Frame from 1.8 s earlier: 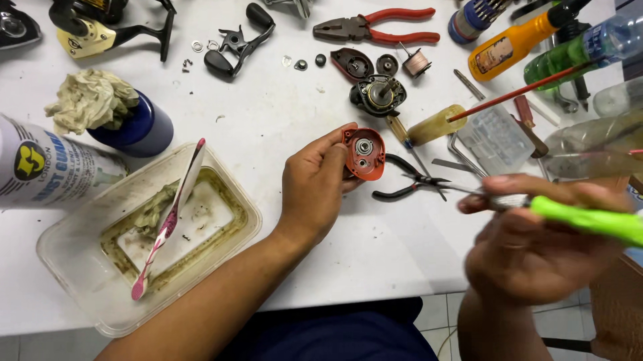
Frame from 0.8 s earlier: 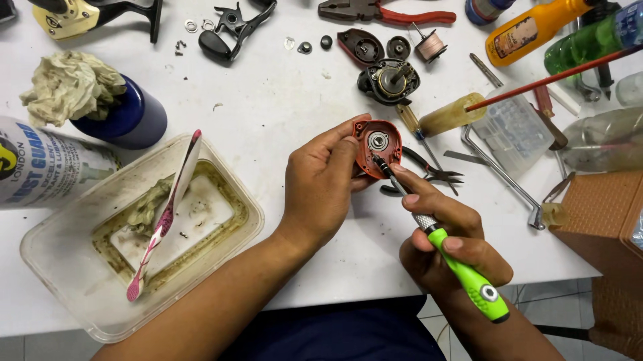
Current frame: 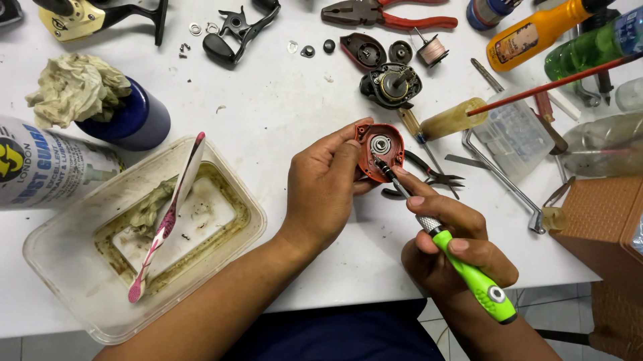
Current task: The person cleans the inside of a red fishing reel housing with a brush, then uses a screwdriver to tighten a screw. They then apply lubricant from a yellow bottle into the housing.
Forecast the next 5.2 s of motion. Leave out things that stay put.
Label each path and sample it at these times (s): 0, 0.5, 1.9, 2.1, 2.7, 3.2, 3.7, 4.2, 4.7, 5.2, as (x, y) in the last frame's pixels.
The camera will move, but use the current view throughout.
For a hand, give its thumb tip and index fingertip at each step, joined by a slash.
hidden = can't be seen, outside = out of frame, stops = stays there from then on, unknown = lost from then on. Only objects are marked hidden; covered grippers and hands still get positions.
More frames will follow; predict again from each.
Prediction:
red fishing reel side housing: (380, 152) (380, 152) (382, 154) (382, 155) (386, 168) stops
green-handled screwdriver: (448, 247) (447, 247) (455, 243) (456, 242) (476, 204) (465, 114) (457, 139) (463, 148) (469, 158) (473, 151)
left hand: (354, 141)/(376, 124) (354, 141)/(374, 122) (359, 142)/(378, 123) (360, 143)/(380, 125) (366, 153)/(390, 139) stops
right hand: (430, 249)/(463, 252) (430, 247)/(461, 255) (438, 241)/(466, 249) (439, 240)/(468, 248) (446, 208)/(494, 182) (424, 130)/(544, 68) (464, 146)/(525, 117) (493, 157)/(536, 128) (512, 174)/(534, 137) (526, 169)/(535, 129)

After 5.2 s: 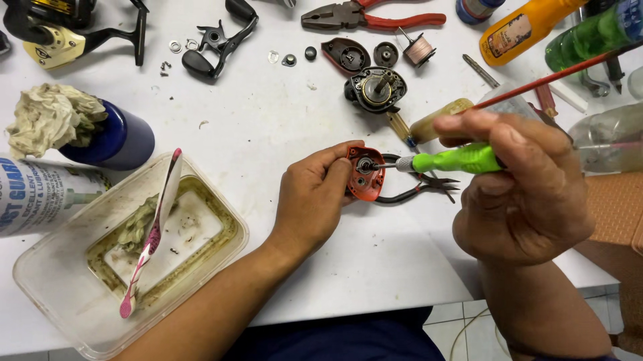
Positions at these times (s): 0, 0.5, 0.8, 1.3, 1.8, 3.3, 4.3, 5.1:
green-handled screwdriver: (439, 161) (438, 160) (437, 163) (434, 165) (439, 161) (435, 176) (435, 181) (435, 174)
left hand: (346, 162)/(369, 147) (345, 162)/(369, 147) (344, 160)/(367, 146) (345, 162)/(368, 147) (351, 161)/(369, 147) (365, 178)/(370, 149) (372, 184)/(368, 147) (374, 184)/(367, 146)
right hand: (495, 179)/(500, 138) (482, 174)/(503, 139) (493, 180)/(519, 140) (475, 175)/(514, 145) (475, 170)/(523, 141) (455, 190)/(502, 165) (476, 207)/(494, 176) (483, 199)/(499, 166)

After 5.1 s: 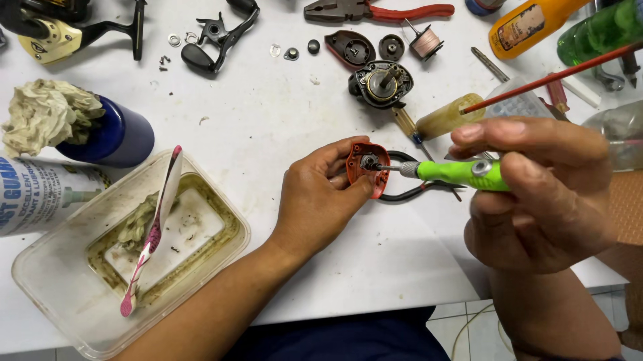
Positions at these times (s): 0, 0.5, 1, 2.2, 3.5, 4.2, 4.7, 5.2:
green-handled screwdriver: (442, 172) (442, 174) (442, 172) (439, 181) (440, 179) (435, 187) (432, 185) (440, 183)
right hand: (493, 199)/(511, 165) (476, 196)/(504, 175) (503, 195)/(504, 169) (480, 207)/(494, 181) (476, 208)/(491, 178) (455, 217)/(478, 191) (458, 219)/(474, 193) (453, 216)/(491, 178)

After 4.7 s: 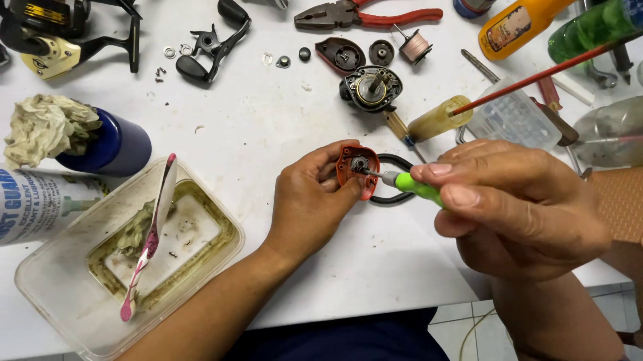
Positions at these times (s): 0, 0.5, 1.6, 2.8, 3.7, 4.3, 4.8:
red fishing reel side housing: (359, 170) (358, 172) (359, 172) (355, 187) (329, 155) (312, 135) (346, 165)
green-handled screwdriver: (414, 186) (422, 183) (419, 186) (244, 103) (250, 51) (346, 93) (383, 139)
left hand: (365, 182)/(362, 146) (364, 180)/(362, 147) (365, 180)/(361, 146) (348, 174)/(329, 178) (309, 154)/(308, 141) (316, 143)/(300, 107) (342, 147)/(350, 128)
right hand: (441, 218)/(453, 192) (436, 216)/(469, 177) (433, 215)/(453, 196) (215, 108)/(198, 94) (180, 108)/(177, 88) (302, 96)/(323, 82) (354, 138)/(361, 128)

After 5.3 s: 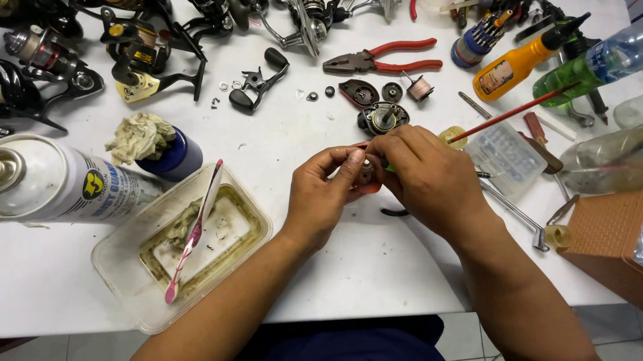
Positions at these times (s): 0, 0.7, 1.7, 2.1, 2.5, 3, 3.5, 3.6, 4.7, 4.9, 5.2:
red fishing reel side housing: (366, 173) (374, 169) (387, 178) (374, 164) (373, 164) (360, 165) (361, 174) stops
green-handled screwdriver: (394, 167) (500, 156) (497, 165) (487, 142) (486, 138) (451, 155) (430, 142) (429, 142) (419, 145) stops
left hand: (361, 152)/(366, 151) (364, 157)/(374, 156) (375, 164)/(392, 158) (361, 150)/(374, 151) (358, 153)/(374, 152) (374, 176)/(357, 142) (369, 186)/(361, 152) stops
right hand: (374, 156)/(377, 149) (478, 157)/(486, 137) (571, 177)/(569, 129) (530, 151)/(599, 103) (490, 142)/(597, 107) (438, 152)/(537, 130) (411, 147)/(472, 105) (411, 145)/(466, 105) (401, 146)/(449, 109) (401, 149)/(449, 109) (393, 156)/(452, 113)

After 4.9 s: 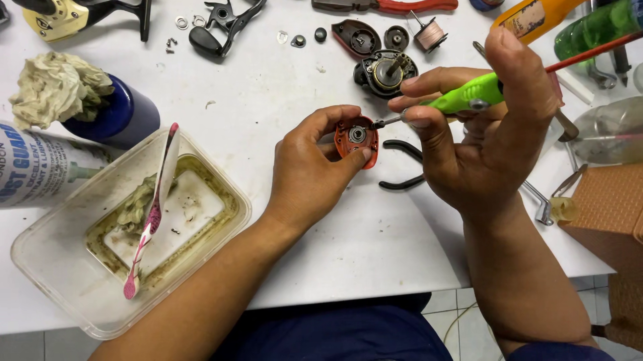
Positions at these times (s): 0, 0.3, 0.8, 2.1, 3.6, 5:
right hand: (416, 108)/(500, 49) (405, 118)/(501, 55) (479, 105)/(497, 54) (462, 118)/(487, 78) (484, 114)/(482, 68) (490, 110)/(482, 63)

